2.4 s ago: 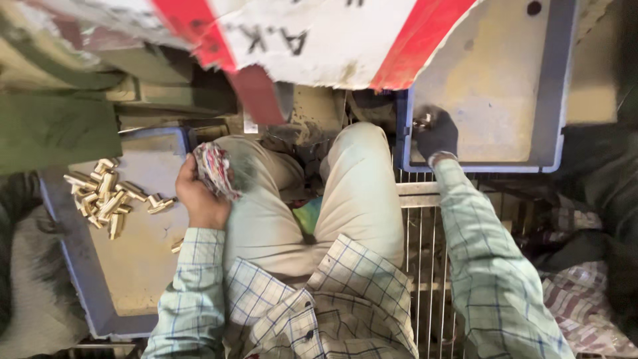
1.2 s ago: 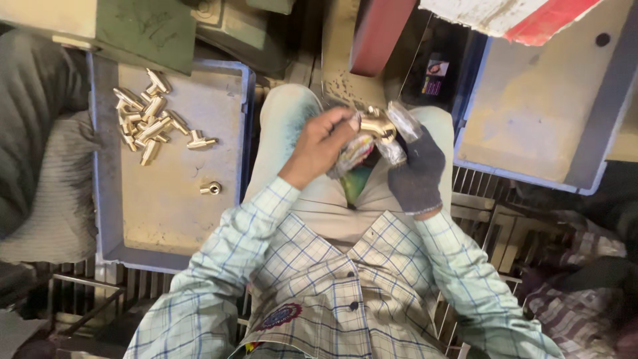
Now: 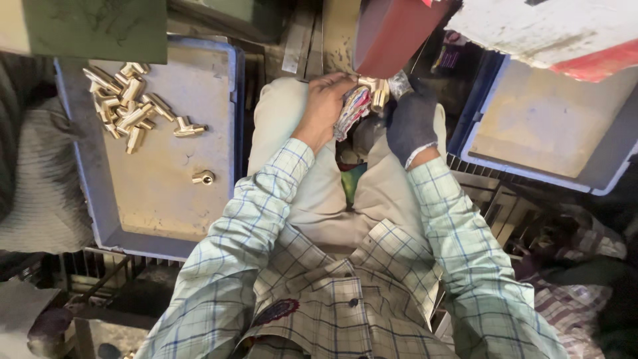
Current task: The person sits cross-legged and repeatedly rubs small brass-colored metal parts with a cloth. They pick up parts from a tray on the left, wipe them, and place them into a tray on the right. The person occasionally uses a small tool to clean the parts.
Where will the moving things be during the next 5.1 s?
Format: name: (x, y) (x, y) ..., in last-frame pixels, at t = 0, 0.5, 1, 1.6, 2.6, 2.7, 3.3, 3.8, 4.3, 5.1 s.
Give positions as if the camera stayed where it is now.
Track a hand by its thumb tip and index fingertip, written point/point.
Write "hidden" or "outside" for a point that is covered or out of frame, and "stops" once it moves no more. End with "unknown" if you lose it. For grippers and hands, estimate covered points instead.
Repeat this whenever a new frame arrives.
brass T-shaped fitting: (375, 90) (384, 167) (387, 108) (379, 86) (389, 86) (394, 123) (391, 213) (392, 122) (379, 85) (386, 94)
folded multicolored cloth: (352, 110) (346, 173) (356, 133) (355, 117) (358, 120) (359, 148) (350, 232) (357, 143) (354, 117) (355, 124)
left hand: (354, 78)/(361, 85) (363, 161)/(364, 145) (360, 98)/(367, 105) (356, 81)/(359, 86) (363, 86)/(371, 90) (366, 117)/(369, 113) (349, 210)/(355, 193) (362, 110)/(364, 111) (356, 82)/(364, 82) (363, 87)/(368, 96)
right hand: (391, 86)/(384, 89) (409, 168)/(403, 148) (400, 121)/(404, 92) (383, 95)/(391, 86) (415, 64)/(394, 86) (427, 102)/(386, 109) (402, 208)/(414, 194) (394, 134)/(409, 109) (388, 87)/(401, 53) (403, 78)/(386, 100)

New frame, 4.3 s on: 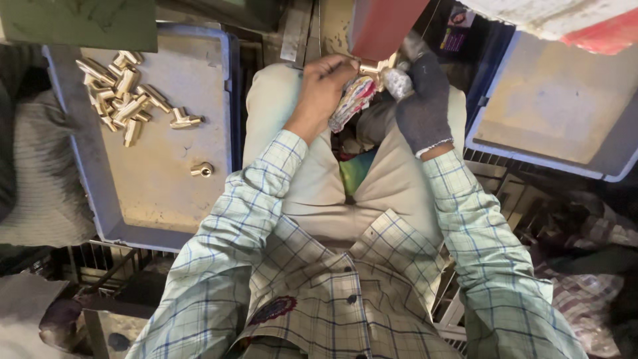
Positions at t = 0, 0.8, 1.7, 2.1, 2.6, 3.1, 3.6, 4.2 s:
brass T-shaped fitting: (377, 68) (384, 76) (385, 93) (373, 67) (380, 62) (371, 163) (381, 175) (299, 163)
folded multicolored cloth: (353, 102) (353, 109) (356, 125) (351, 100) (354, 96) (337, 187) (320, 178) (314, 183)
left hand: (354, 65)/(362, 66) (360, 69)/(365, 79) (357, 91)/(357, 95) (351, 64)/(357, 65) (355, 60)/(363, 64) (342, 161)/(340, 141) (301, 155)/(321, 140) (293, 132)/(316, 136)
right hand: (387, 69)/(399, 32) (402, 59)/(385, 83) (393, 103)/(404, 74) (387, 71)/(391, 50) (399, 63)/(393, 62) (391, 152)/(379, 127) (371, 171)/(381, 140) (299, 201)/(297, 168)

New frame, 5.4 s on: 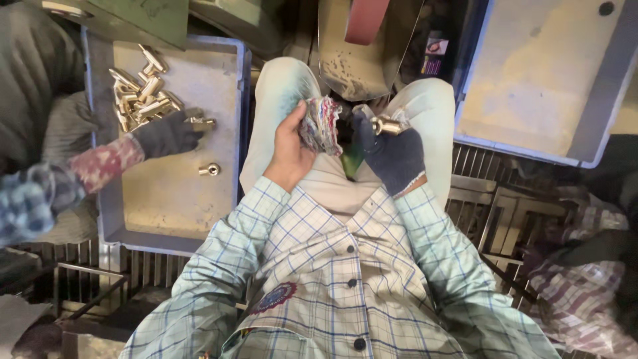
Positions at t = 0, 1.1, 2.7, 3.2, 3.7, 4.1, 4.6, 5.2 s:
brass T-shaped fitting: (387, 126) (373, 128) (343, 128) (353, 128) (356, 125) (345, 129) (337, 133) (358, 123)
folded multicolored cloth: (321, 126) (323, 128) hidden (217, 160) stops
left hand: (302, 102)/(318, 104) (305, 106)/(325, 104) (220, 118)/(215, 115) unknown
right hand: (390, 115)/(372, 109) (350, 138)/(361, 132) (321, 150)/(334, 105) (329, 150)/(349, 108) (325, 144)/(358, 98) (326, 141)/(344, 102) (326, 146)/(331, 105) (344, 135)/(354, 98)

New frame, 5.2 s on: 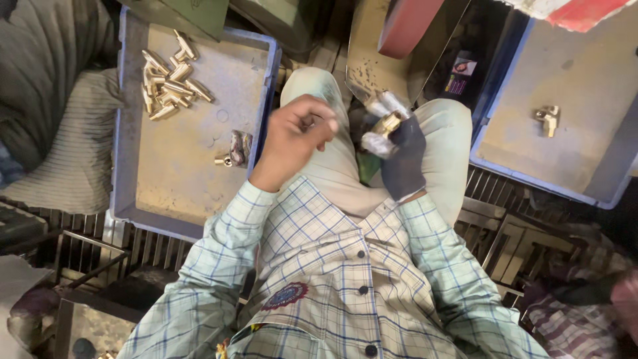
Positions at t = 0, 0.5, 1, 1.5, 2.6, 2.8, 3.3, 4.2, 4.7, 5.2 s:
brass T-shaped fitting: (387, 125) (398, 123) (396, 123) (377, 117) (365, 132) stops
thin black-handled scraping tool: (307, 124) (341, 154) (362, 165) (343, 170) (319, 108) (322, 106) (318, 105) (329, 131) stops
left hand: (333, 123)/(333, 119) (343, 152)/(347, 140) (375, 140)/(382, 138) (354, 142)/(353, 138) (331, 118)/(351, 112) (336, 121)/(350, 117) (330, 125)/(344, 120) (349, 130)/(348, 123) stops
right hand: (372, 135)/(385, 99) (399, 122)/(386, 118) (407, 119)/(382, 127) (392, 117)/(371, 105) (354, 139)/(357, 111) (361, 138)/(359, 110) stops

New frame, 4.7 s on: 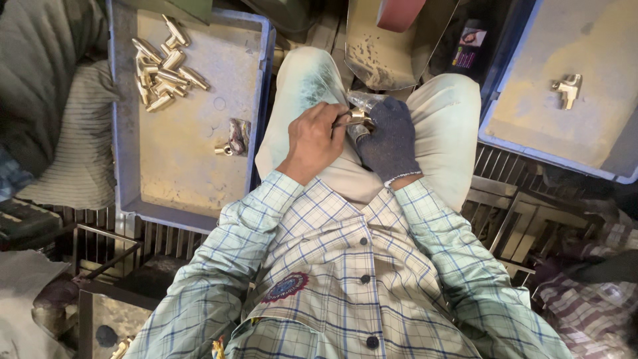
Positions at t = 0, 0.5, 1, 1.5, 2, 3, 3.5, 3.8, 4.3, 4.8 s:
brass T-shaped fitting: (359, 118) (361, 116) (363, 116) (372, 110) (371, 111) (406, 98) (408, 105) (402, 100) (397, 100) (402, 98)
thin black-handled scraping tool: (327, 126) (326, 122) (318, 113) (308, 115) (313, 116) (343, 141) (340, 144) (341, 141) (335, 136) hidden
left hand: (344, 119)/(344, 111) (345, 121)/(345, 110) (340, 111)/(335, 102) (302, 113)/(307, 103) (324, 116)/(332, 101) (364, 134)/(370, 124) (360, 131)/(364, 119) (359, 125)/(368, 113) (356, 125)/(362, 111) (293, 39)/(270, 13)
right hand: (359, 123)/(355, 99) (356, 124)/(357, 98) (353, 126)/(356, 95) (356, 122)/(366, 92) (365, 122)/(367, 95) (377, 116)/(386, 108) (376, 122)/(383, 109) (397, 109)/(386, 105) (370, 114)/(381, 104) (380, 107)/(390, 104)

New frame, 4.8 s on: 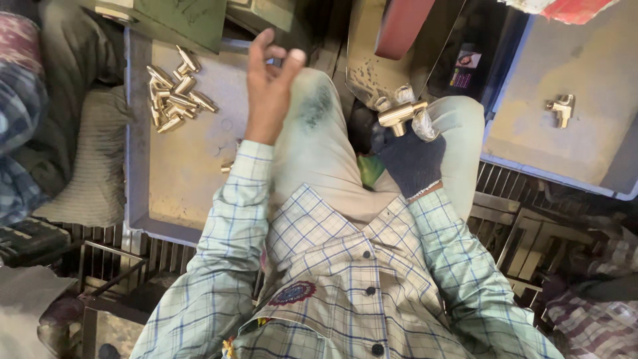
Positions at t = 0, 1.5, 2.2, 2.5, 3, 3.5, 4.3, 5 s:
brass T-shaped fitting: (401, 116) (398, 118) (397, 117) (403, 113) (375, 125) (363, 123) (356, 131) (225, 99)
folded multicolored cloth: (241, 156) (241, 156) (241, 156) (245, 150) (249, 144) (242, 115) (330, 112) (229, 129)
left hand: (298, 61)/(277, 37) (242, 4)/outside (270, 60)/(266, 16) (261, 88)/(258, 74) (251, 143)/(245, 140) (231, 100)/(233, 98) (340, 130)/(338, 104) (214, 112)/(219, 106)
right hand: (380, 124)/(390, 122) (377, 133)/(386, 127) (377, 131)/(386, 128) (393, 125)/(388, 114) (359, 142)/(372, 112) (365, 143)/(363, 119) (371, 138)/(368, 115) (385, 119)/(399, 98)

